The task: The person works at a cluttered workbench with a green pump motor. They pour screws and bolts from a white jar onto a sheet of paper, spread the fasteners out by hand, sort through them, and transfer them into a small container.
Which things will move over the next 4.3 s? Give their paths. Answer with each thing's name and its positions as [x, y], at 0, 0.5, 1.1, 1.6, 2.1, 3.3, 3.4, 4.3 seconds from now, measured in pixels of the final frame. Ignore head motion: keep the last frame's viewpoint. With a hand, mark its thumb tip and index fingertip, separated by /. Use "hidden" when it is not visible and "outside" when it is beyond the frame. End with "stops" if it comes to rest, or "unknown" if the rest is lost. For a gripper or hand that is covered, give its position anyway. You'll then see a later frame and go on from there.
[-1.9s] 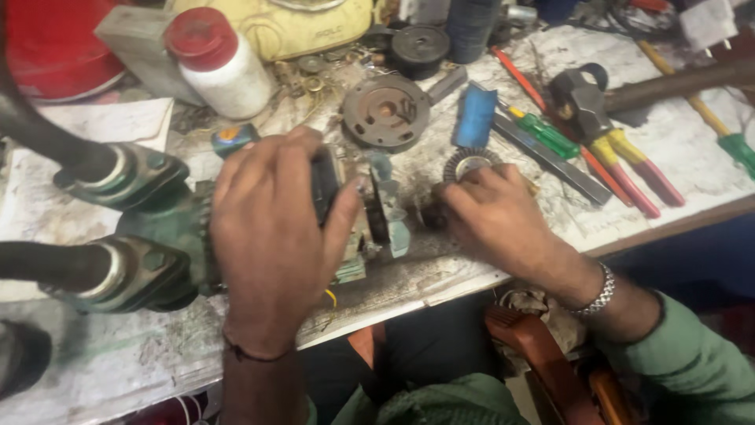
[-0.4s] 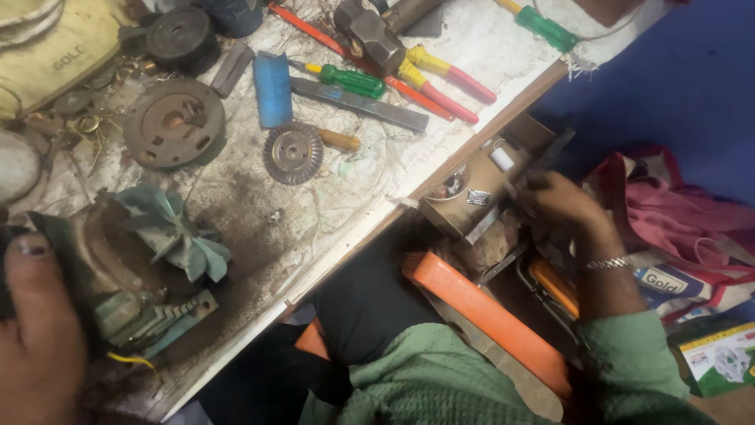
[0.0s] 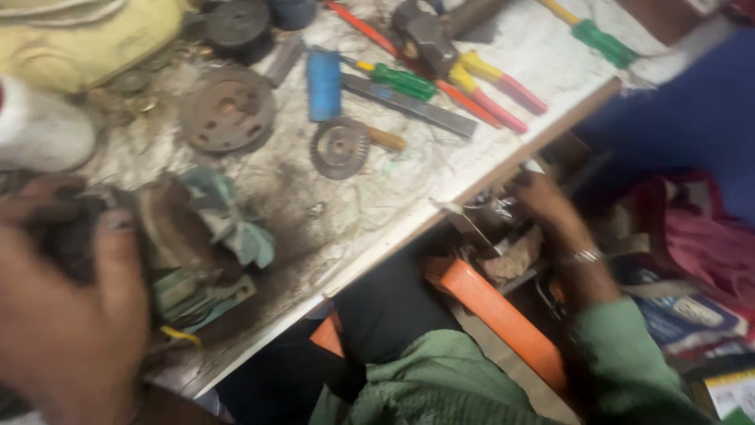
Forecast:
green pump motor with curved pipes: [153, 266] outside outside outside outside [87, 297] [79, 302] [63, 331]
brown workbench drawer: [513, 195] [478, 219] stops
left hand: [116, 249]/[73, 233] [148, 207]/[74, 198] [163, 209]/[60, 193] [139, 222]/[33, 214] [126, 228]/[21, 217] outside outside outside
right hand: [501, 183]/[499, 182] [376, 187]/[374, 134] [294, 224]/[263, 156] [333, 146]/[325, 173] [321, 148]/[320, 194] [226, 289]/[224, 165] [225, 294]/[225, 165] [177, 252]/[112, 143]

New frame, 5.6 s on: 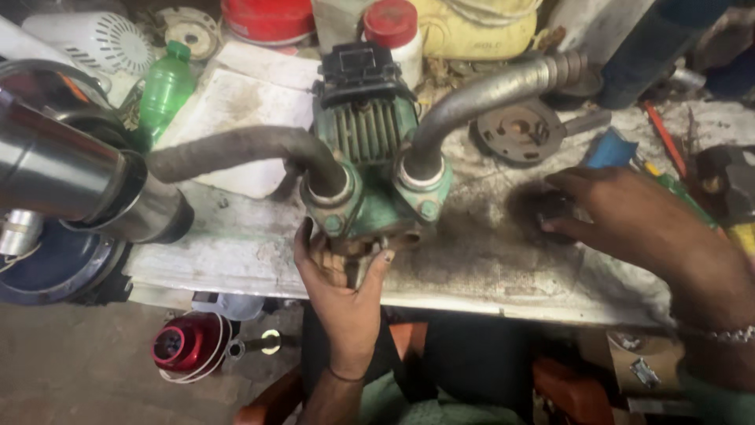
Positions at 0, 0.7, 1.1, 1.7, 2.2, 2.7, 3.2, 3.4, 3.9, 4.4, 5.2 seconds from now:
left hand: [385, 253]/[304, 218] [391, 245]/[396, 259] [397, 250]/[387, 258] [401, 248]/[385, 260] [398, 256]/[381, 257] [398, 254]/[385, 263] [393, 249]/[386, 238] [433, 286]/[427, 267] [471, 310]/[475, 294] [476, 328]/[478, 312] [446, 321]/[434, 305]
right hand: [546, 234]/[550, 187] [434, 262]/[450, 235] [437, 263]/[452, 239] [435, 264]/[452, 240] [432, 265]/[451, 240] [434, 264]/[452, 241] [430, 262]/[445, 237] [449, 253]/[458, 232] [497, 347]/[519, 296] [491, 361]/[495, 292] [509, 227]/[544, 178]

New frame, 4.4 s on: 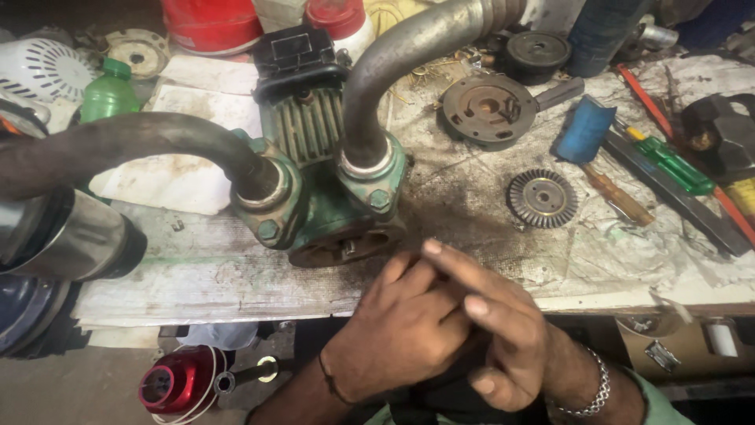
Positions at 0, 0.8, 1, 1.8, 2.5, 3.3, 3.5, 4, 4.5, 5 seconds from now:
green pump motor with curved pipes: [313, 159] [313, 159] [313, 159] [313, 159] [313, 159] [313, 159] [313, 159] [314, 157] [306, 141] [260, 169]
red jar lid: [336, 13] [336, 13] [336, 13] [336, 13] hidden hidden outside [634, 198] [612, 226] [598, 236]
stained white paper sheet: [189, 112] [189, 112] [189, 112] [127, 68] outside outside [662, 211] [509, 217] stops
toothed metal impeller wheel: [541, 197] [534, 197] [532, 197] hidden hidden hidden hidden hidden [631, 163] [631, 163]
left hand: [464, 333]/[465, 314] [432, 329]/[417, 311] [169, 253]/[176, 261] [109, 172]/[116, 178] outside [579, 316]/[609, 291] [524, 288]/[543, 265] [361, 214]/[98, 229] [309, 160]/[104, 108] [224, 182]/[27, 109]
right hand: [482, 372]/[473, 289] [491, 214]/[521, 156] [518, 230]/[543, 190] [401, 68]/[395, 39] outside outside outside [593, 222]/[615, 151] [581, 251]/[610, 191] [568, 266]/[593, 200]

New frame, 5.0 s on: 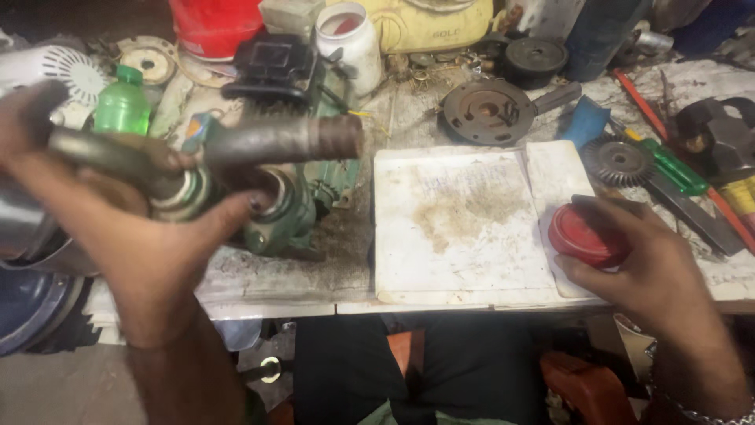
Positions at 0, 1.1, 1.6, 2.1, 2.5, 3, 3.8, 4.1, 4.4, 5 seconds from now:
white plastic jar: [352, 50] [352, 50] [352, 50] [352, 50] [352, 50] [340, 31] [430, 197] [433, 202] [442, 203] [461, 183]
red jar lid: [587, 235] [559, 109] [566, 91] stops
stained white paper sheet: [481, 222] [491, 220] [490, 217] [491, 217] [468, 203] [455, 203] [484, 223] [518, 202] [509, 198] [491, 220]
round rusty pump cover plate: [487, 113] [487, 113] [476, 109] [468, 102] [440, 93] [447, 93] stops
left hand: [231, 183]/[52, 115] [467, 314]/[460, 239] [454, 308]/[464, 253] [454, 300]/[463, 255] [437, 287]/[437, 243] [433, 289]/[433, 247] [446, 241]/[385, 173] [443, 247]/[385, 178] [448, 246]/[397, 170] [421, 219]/[459, 139]
right hand: [562, 266]/[586, 202] [539, 127]/[568, 57] [476, 157]/[504, 69] [461, 133]/[486, 56] [413, 122]/[422, 29] [338, 63]/[331, 13] [516, 231]/[534, 170] [627, 205]/[621, 170] [579, 214]/[552, 168] [502, 224]/[505, 155]

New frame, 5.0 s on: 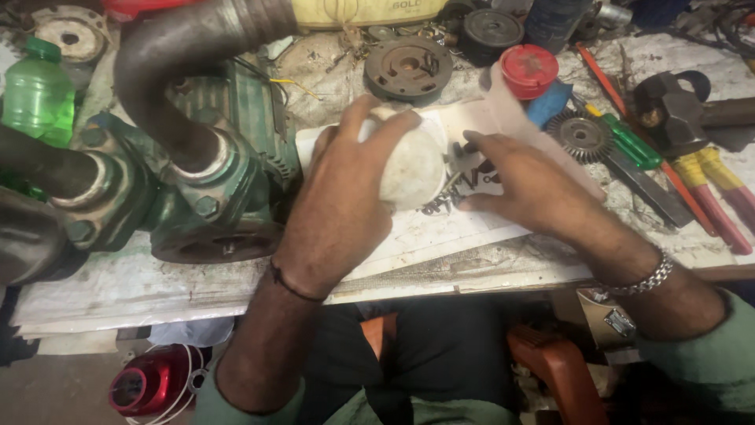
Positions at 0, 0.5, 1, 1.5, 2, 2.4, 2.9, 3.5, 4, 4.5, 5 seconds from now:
white plastic jar: [407, 165] [368, 179] [398, 142] [384, 143] [380, 135] [371, 132] [369, 131] [379, 142] [377, 141] [374, 124] [387, 131]
pile of screws and bolts: [460, 183] [441, 188] [439, 193] [435, 188] [426, 187] [435, 187] [432, 191] [432, 190] [426, 189] [421, 188] [411, 189]
left hand: [380, 205]/[415, 118] [389, 222]/[350, 135] [403, 183]/[425, 98] [402, 178]/[399, 96] [400, 155]/[381, 82] [399, 137]/[321, 80] [393, 129]/[322, 86] [388, 123]/[330, 95] [376, 114]/[323, 93] [352, 106]/[314, 94] [361, 106]/[341, 102]
right hand: [466, 205]/[468, 135] [491, 185]/[476, 141] [474, 182]/[460, 151] [459, 217]/[443, 207] [452, 225]/[442, 198] [460, 206]/[457, 155] [458, 201]/[446, 182] [459, 189]/[460, 179] [460, 188]/[456, 183] [466, 163]/[456, 158] [446, 193]/[425, 158]

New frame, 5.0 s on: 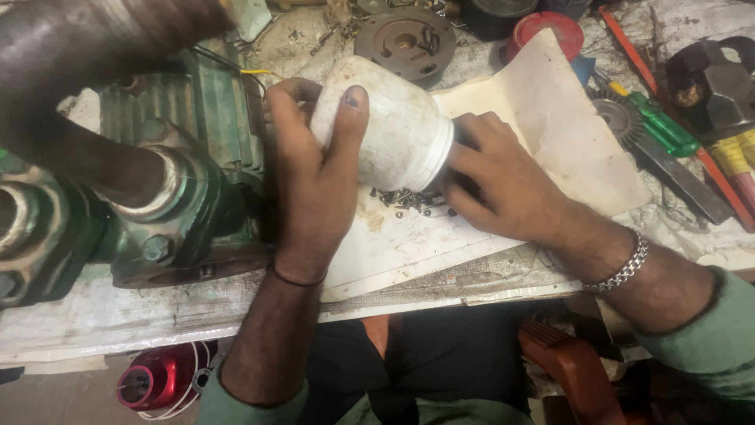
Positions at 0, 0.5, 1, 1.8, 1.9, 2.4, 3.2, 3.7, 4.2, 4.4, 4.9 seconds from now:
white plastic jar: [383, 124] [390, 136] [390, 141] [393, 146] [394, 145] [390, 142] [378, 122] [371, 124] [382, 124] [366, 115] [364, 113]
pile of screws and bolts: [413, 198] [429, 200] stops
left hand: [351, 98]/[328, 91] [323, 91]/[333, 100] [313, 88]/[338, 95] [317, 91]/[345, 93] [315, 94]/[343, 95] [309, 90]/[340, 91] [410, 145]/[306, 58] [403, 137]/[317, 67] [413, 140]/[304, 74] [397, 121]/[281, 62] [369, 116]/[271, 76]
right hand: [452, 189]/[428, 150] [445, 199]/[424, 186] [456, 180]/[457, 166] [442, 192]/[450, 122] [446, 193]/[451, 130] [442, 188]/[471, 119] [475, 169]/[440, 103] [470, 166]/[432, 106] [495, 135]/[466, 84] [492, 143]/[464, 98] [486, 158]/[457, 113]

